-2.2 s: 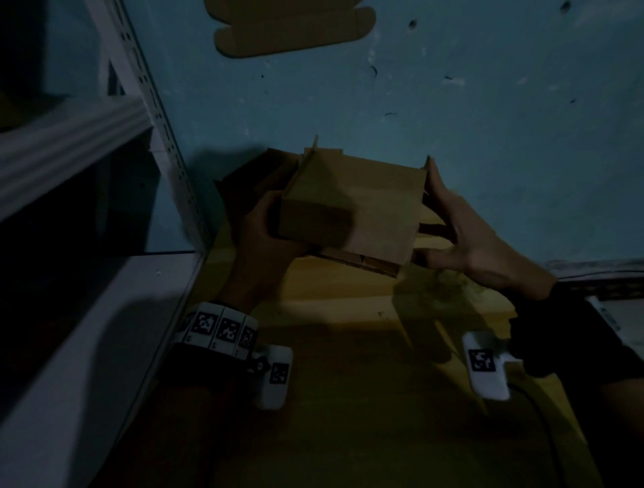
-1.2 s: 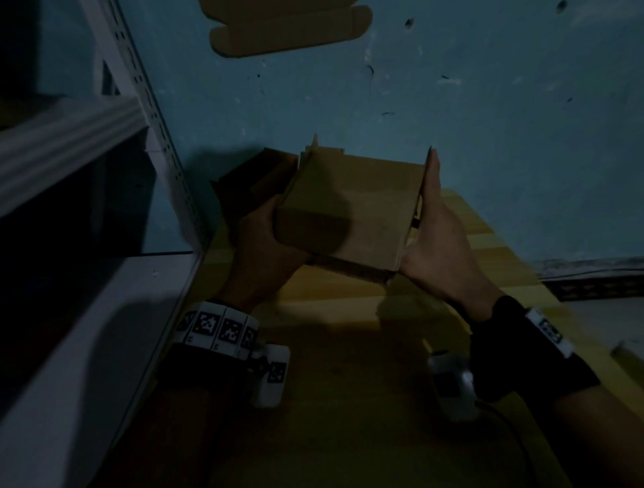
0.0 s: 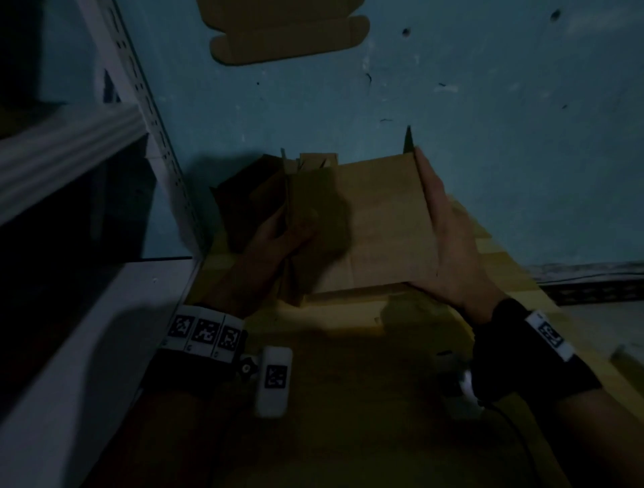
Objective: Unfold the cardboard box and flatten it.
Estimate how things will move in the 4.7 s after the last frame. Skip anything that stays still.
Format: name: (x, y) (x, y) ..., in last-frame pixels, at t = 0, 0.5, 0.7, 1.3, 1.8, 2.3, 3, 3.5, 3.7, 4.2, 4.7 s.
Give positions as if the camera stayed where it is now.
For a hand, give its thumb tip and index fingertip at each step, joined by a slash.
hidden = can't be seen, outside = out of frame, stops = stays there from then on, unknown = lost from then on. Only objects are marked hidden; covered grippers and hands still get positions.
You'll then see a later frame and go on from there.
plain brown cardboard box: (360, 225) (362, 227) (358, 225) (341, 214) (330, 196) (360, 194) (356, 202) (365, 188) (356, 191) (356, 215) (356, 230)
left hand: (311, 221)/(321, 205) (318, 235)/(318, 214) (317, 229)/(311, 203) (298, 223)/(294, 195) (309, 243)/(278, 186) (315, 249)/(300, 187) (340, 236)/(312, 181) (325, 236)/(304, 192) (324, 214)/(291, 183) (304, 200)/(279, 166) (324, 220)/(277, 168)
right hand: (376, 235)/(419, 158) (376, 249)/(413, 145) (383, 256)/(416, 145) (375, 259)/(395, 167) (406, 262)/(392, 183) (451, 165)/(412, 173) (400, 226)/(396, 166) (403, 211)/(422, 148) (404, 205)/(436, 154) (412, 207)/(426, 186) (394, 217)/(397, 194)

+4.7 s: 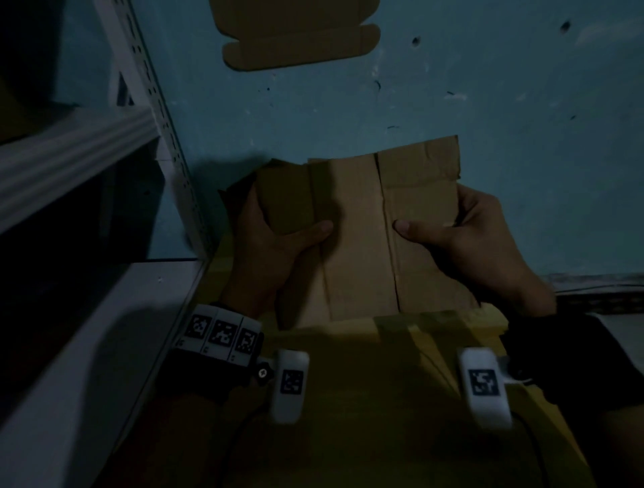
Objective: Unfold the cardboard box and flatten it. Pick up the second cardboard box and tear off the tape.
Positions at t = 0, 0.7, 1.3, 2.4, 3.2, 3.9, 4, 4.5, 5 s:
plain brown cardboard box: (364, 236) (366, 214) (388, 236) (454, 158) (437, 225) (432, 230) stops
crumpled wad of clear tape: (453, 288) (453, 288) (453, 288) (453, 288) (453, 288) (452, 288) (461, 287) (486, 300) (491, 302)
left hand: (333, 225)/(287, 173) (274, 194)/(323, 188) (346, 224)/(309, 210) (270, 188)/(292, 212) (287, 213)/(291, 222) (291, 220)/(293, 226) stops
right hand: (402, 224)/(406, 201) (438, 191)/(424, 197) (461, 173)/(401, 189) (513, 194)/(500, 188) (449, 244)/(458, 235) (438, 288)/(439, 249) (452, 285)/(446, 256) (468, 287)/(458, 270) (454, 293)/(456, 259)

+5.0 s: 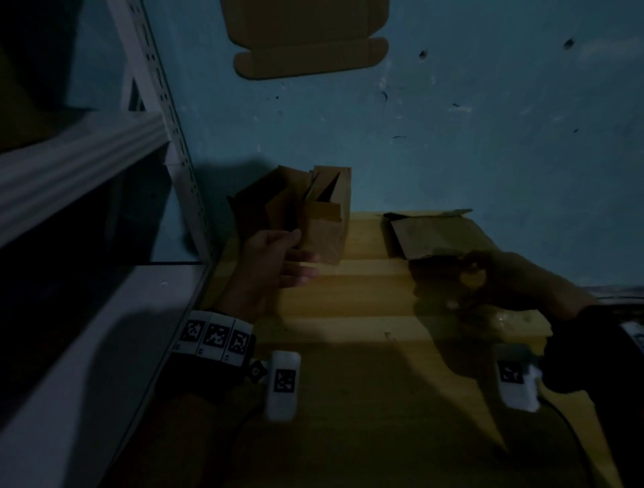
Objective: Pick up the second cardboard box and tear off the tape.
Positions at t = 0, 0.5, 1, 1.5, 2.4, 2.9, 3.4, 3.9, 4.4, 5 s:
taped brown cardboard box with a stain: (326, 214) (326, 214) (324, 213) (349, 231) (351, 275) (372, 248) (384, 236) (386, 238) (385, 234) (374, 241)
left hand: (297, 231)/(297, 235) (269, 226)/(274, 230) (262, 229)/(272, 236) (279, 235)/(288, 240) (330, 252)/(335, 263) (323, 224)/(322, 237) (341, 253)/(335, 240) (364, 286)/(359, 248) (346, 262)/(356, 247) (335, 250)/(334, 233)
right hand: (460, 303)/(461, 269) (402, 258)/(415, 236) (321, 240)/(331, 207) (390, 226)/(388, 227) (419, 249)/(412, 249) (416, 247)/(402, 250) (444, 240)/(422, 237) (434, 254)/(422, 256) (429, 254)/(415, 229) (431, 244)/(402, 230)

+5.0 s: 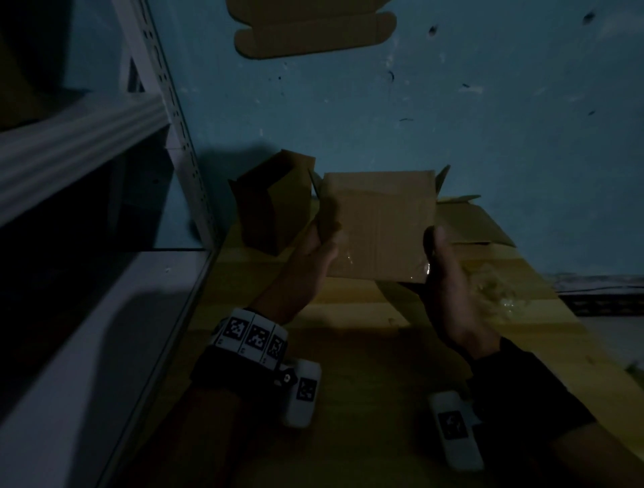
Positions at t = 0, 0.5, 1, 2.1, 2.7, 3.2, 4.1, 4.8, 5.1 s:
taped brown cardboard box with a stain: (378, 225) (378, 228) (387, 224) (386, 216) (390, 217) (386, 214) (392, 215) (395, 213) (398, 212)
left hand: (339, 235)/(337, 217) (336, 244)/(343, 227) (352, 242)/(349, 213) (345, 227)/(349, 214) (339, 248)/(340, 219) (353, 230)/(358, 225) (341, 253)/(340, 210) (342, 231)/(349, 216) (345, 248)/(341, 209)
right hand: (438, 228)/(407, 214) (411, 238)/(402, 220) (423, 227)/(405, 220) (424, 220)/(401, 215) (432, 222)/(412, 215) (428, 219)/(406, 210) (434, 222)/(409, 217) (438, 216)/(410, 209) (442, 214)/(415, 206)

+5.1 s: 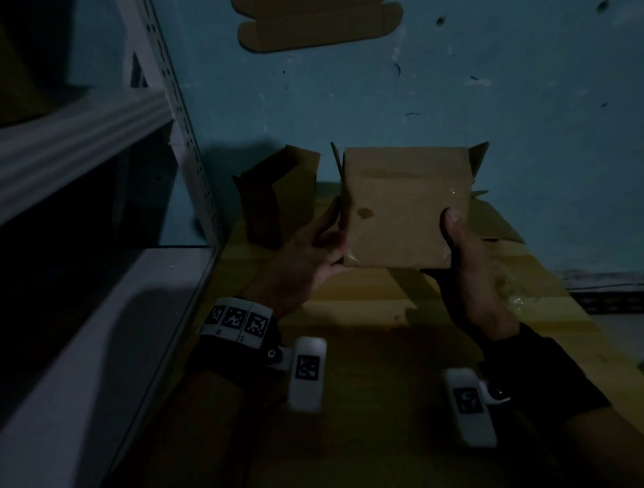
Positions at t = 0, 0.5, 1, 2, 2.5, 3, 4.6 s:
taped brown cardboard box with a stain: (406, 207) (392, 210) (375, 214) (354, 261) (353, 268) (347, 272) (346, 273)
left hand: (352, 244)/(347, 204) (346, 212)/(352, 216) (358, 237)/(323, 199) (336, 223)/(342, 235) (336, 232)/(340, 242) (331, 234)/(332, 244) (330, 239)/(336, 251)
right hand: (451, 210)/(424, 201) (444, 202)/(414, 203) (421, 222)/(422, 214) (398, 237)/(376, 250) (395, 244)/(379, 261) (380, 264)/(373, 232) (393, 274)/(373, 240)

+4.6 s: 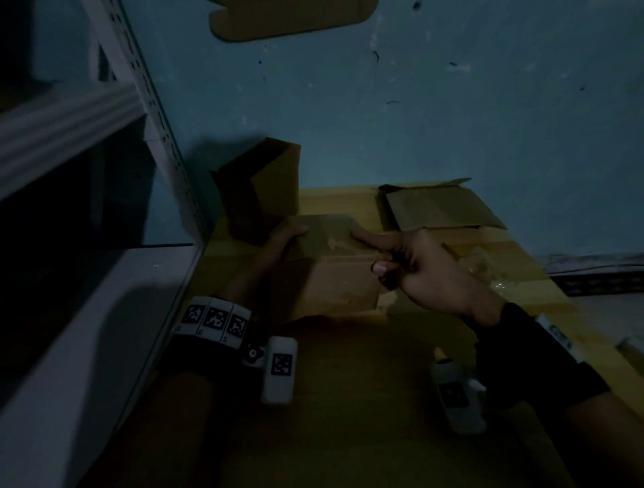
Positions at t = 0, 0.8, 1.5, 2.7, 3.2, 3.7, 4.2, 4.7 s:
taped brown cardboard box with a stain: (326, 265) (325, 264) (320, 250) (314, 251) (306, 238) (313, 248) (313, 249) (310, 223)
strip of clear packing tape: hidden hidden (369, 240) (367, 258) (372, 242) (369, 253) (374, 250) (381, 228)
left hand: (309, 231)/(315, 243) (306, 235)/(305, 242) (300, 217)/(308, 229) (304, 211)/(283, 224) (288, 214)/(299, 219) (304, 205)/(302, 218) (301, 218)/(309, 229) (279, 205)/(296, 202)
right hand: (373, 264)/(352, 230) (369, 265)/(350, 228) (368, 238)/(382, 249) (368, 252)/(379, 271) (400, 207)/(388, 249) (364, 236)/(383, 269) (373, 233)/(382, 267) (391, 201)/(388, 241)

